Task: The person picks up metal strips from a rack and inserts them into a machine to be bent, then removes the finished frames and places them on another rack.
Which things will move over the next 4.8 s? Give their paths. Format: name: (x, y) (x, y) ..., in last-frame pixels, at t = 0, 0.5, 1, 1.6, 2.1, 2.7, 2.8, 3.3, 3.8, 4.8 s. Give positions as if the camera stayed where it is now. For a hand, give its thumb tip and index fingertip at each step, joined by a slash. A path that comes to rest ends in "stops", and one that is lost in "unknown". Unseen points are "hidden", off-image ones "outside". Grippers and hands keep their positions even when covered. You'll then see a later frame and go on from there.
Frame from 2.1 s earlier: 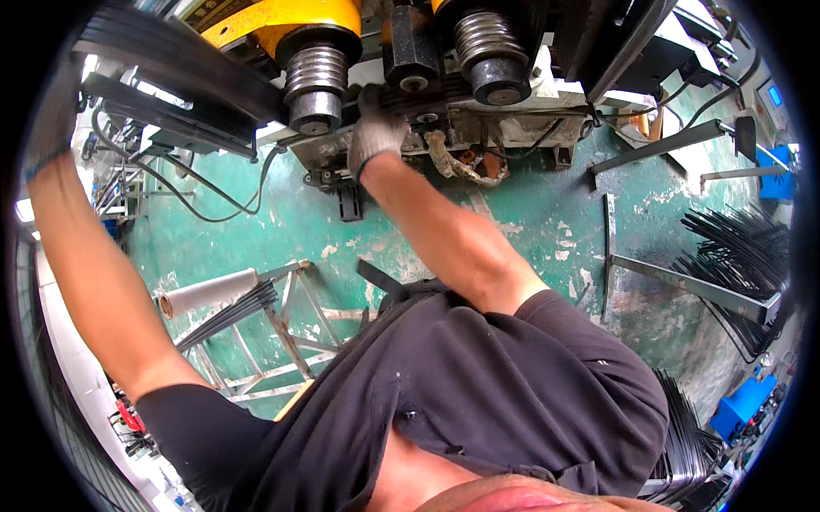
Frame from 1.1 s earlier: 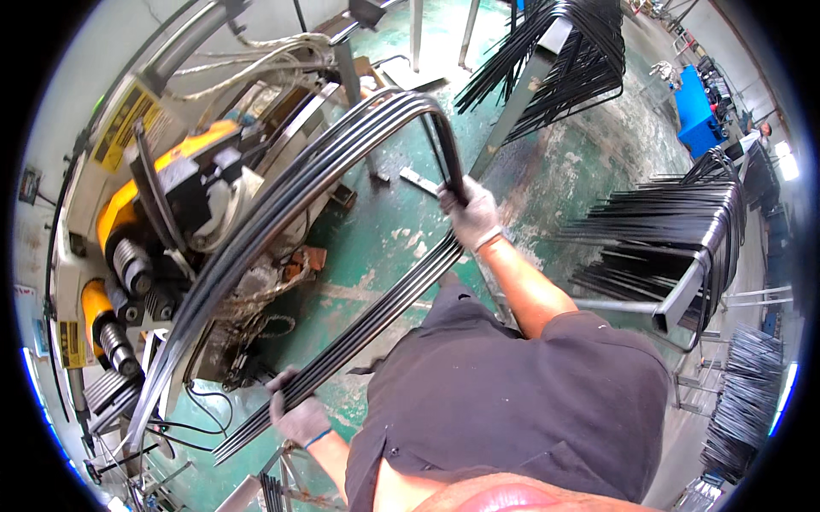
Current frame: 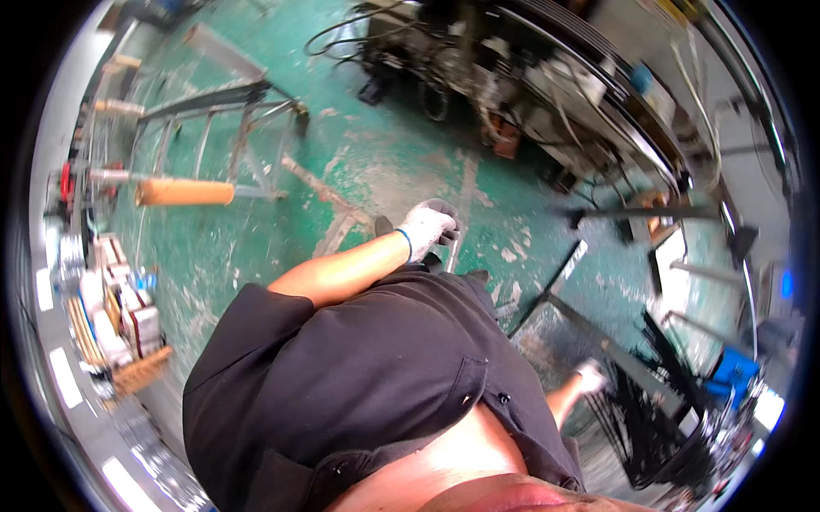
bundle of black metal strips: hidden hidden hidden (225, 101) (230, 103) (192, 115) (199, 115) (233, 134) (290, 60) outside
left hand: (455, 222)/(457, 217) (169, 160)/(169, 156) (142, 172)/(141, 172) (143, 172)/(140, 175) (142, 178)/(139, 183) (146, 167)/(143, 166) (157, 154)/(154, 148) (225, 121)/(228, 123) (226, 32)/(231, 31) outside
right hand: (599, 373)/(599, 382) (396, 128)/(403, 121) (261, 116)/(257, 101) (247, 113)/(246, 103) (248, 102)/(251, 101) (247, 127)/(261, 125) (261, 127)/(276, 122) (322, 169)/(328, 163) (501, 163)/(516, 155) outside

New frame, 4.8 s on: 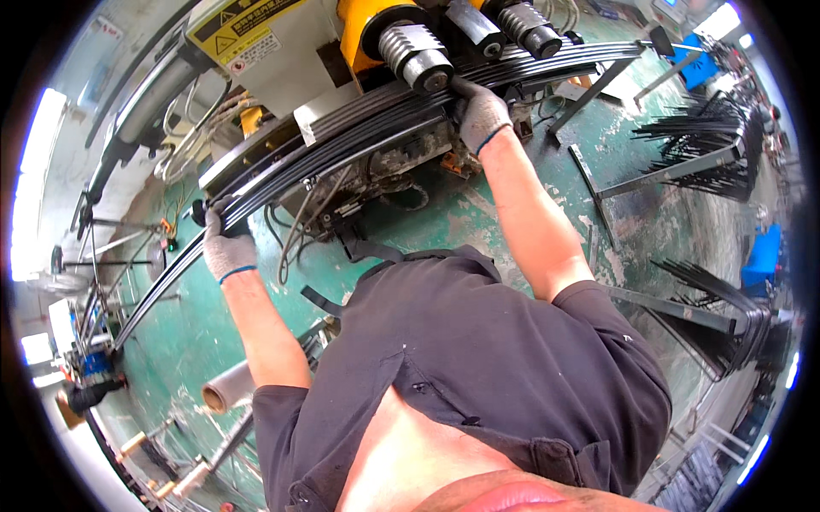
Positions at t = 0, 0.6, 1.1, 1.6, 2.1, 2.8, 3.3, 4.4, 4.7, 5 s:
bundle of black metal strips: (378, 128) (387, 116) (385, 122) (379, 121) (372, 125) (363, 134) (328, 143) (410, 138) stops
left hand: (209, 213)/(222, 199) (216, 194)/(223, 183) (242, 174)/(255, 160) (246, 170)/(258, 157) (218, 194)/(224, 177) (238, 183)/(245, 172) (179, 244)/(190, 223) (191, 290)/(202, 282) (349, 227)/(343, 218) (365, 205)/(358, 195)
right hand: (458, 78)/(454, 77) (456, 99)/(455, 97) (452, 105)/(454, 101) (439, 93)/(440, 94) (479, 103)/(470, 112) (499, 157)/(491, 163) (502, 195)/(496, 198) (522, 182)/(521, 189) (528, 161)/(532, 167) (521, 157)/(524, 163)

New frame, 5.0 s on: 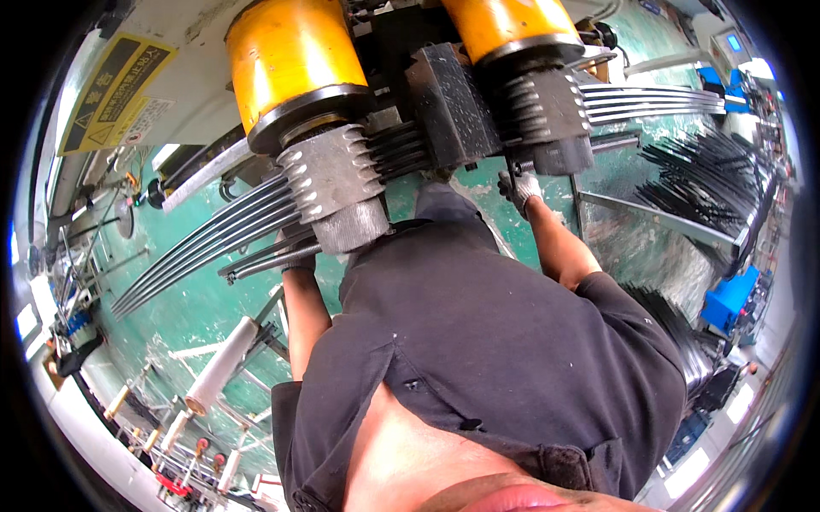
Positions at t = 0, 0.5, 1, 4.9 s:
bundle of black metal strips: (384, 154) (384, 154) (398, 104) (372, 104)
left hand: (314, 223)/(307, 209) (258, 218)/(268, 199) (184, 250)/(187, 227) unknown
right hand: (500, 174)/(502, 180) (487, 243)/(486, 244) (492, 178)/(490, 161) (448, 95)/(447, 80)

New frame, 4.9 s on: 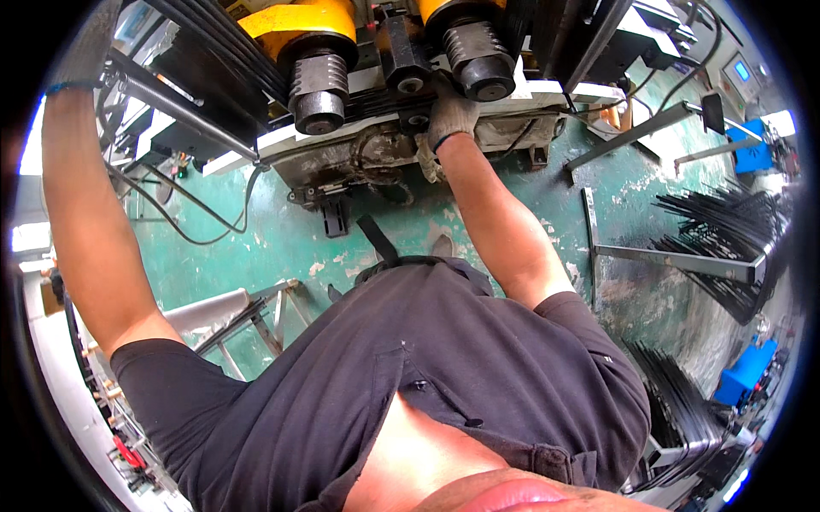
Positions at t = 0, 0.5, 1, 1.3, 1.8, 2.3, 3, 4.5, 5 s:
bundle of black metal strips: (384, 100) (387, 102) (471, 142) (631, 267) (763, 307) (767, 260) hidden hidden hidden
bundle of black metal strips: hidden hidden hidden hidden hidden hidden (258, 444) (193, 362) (196, 364)
right hand: (431, 81)/(436, 74) (432, 79)/(437, 75) (459, 114)/(457, 111) (630, 224)/(629, 222) (762, 290)/(763, 292) (773, 259)/(774, 256) (557, 283)/(559, 273) (272, 324)/(272, 307) (272, 319)/(276, 312)

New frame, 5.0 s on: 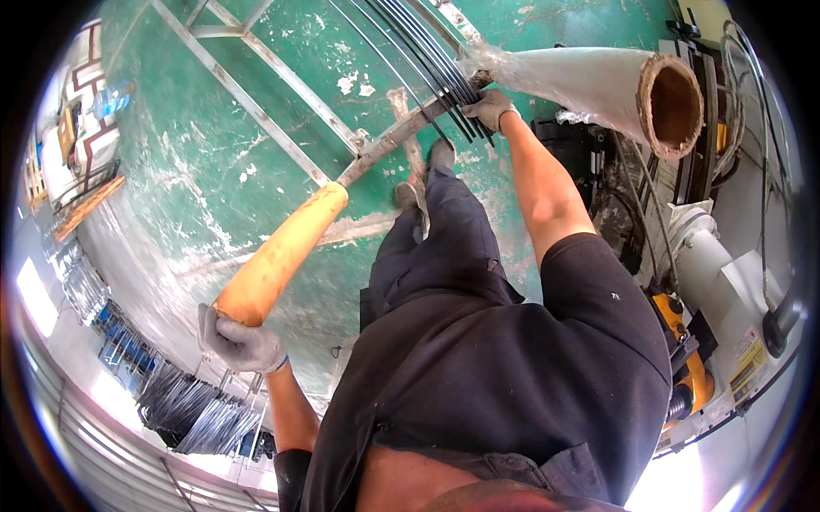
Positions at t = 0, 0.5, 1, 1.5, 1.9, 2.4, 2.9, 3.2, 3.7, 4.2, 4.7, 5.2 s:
bundle of black metal strips: (407, 32) (404, 77) (373, 337) (505, 458) (590, 510) (634, 501) (664, 500) (668, 493) (664, 507) (685, 423) (700, 427) (708, 292)
left hand: (218, 322)/(211, 308) (217, 315)/(211, 306) (390, 242)/(391, 227) (473, 235)/(476, 244) (643, 376)/(644, 364) (750, 313)/(747, 311) (737, 250)/(732, 258) (730, 276)/(726, 282) (723, 289)/(717, 293) (727, 291)/(721, 296) (735, 275)/(727, 277) unknown
right hand: (463, 110)/(470, 106) (465, 109)/(472, 110) (502, 288)/(513, 288) (515, 393)/(517, 395) (571, 403)/(578, 394) (618, 400)/(621, 396) (633, 371)/(635, 368) (636, 371)/(642, 365) (643, 384)/(641, 371) (606, 373)/(603, 363) (598, 358)/(596, 351) (552, 335)/(550, 331)

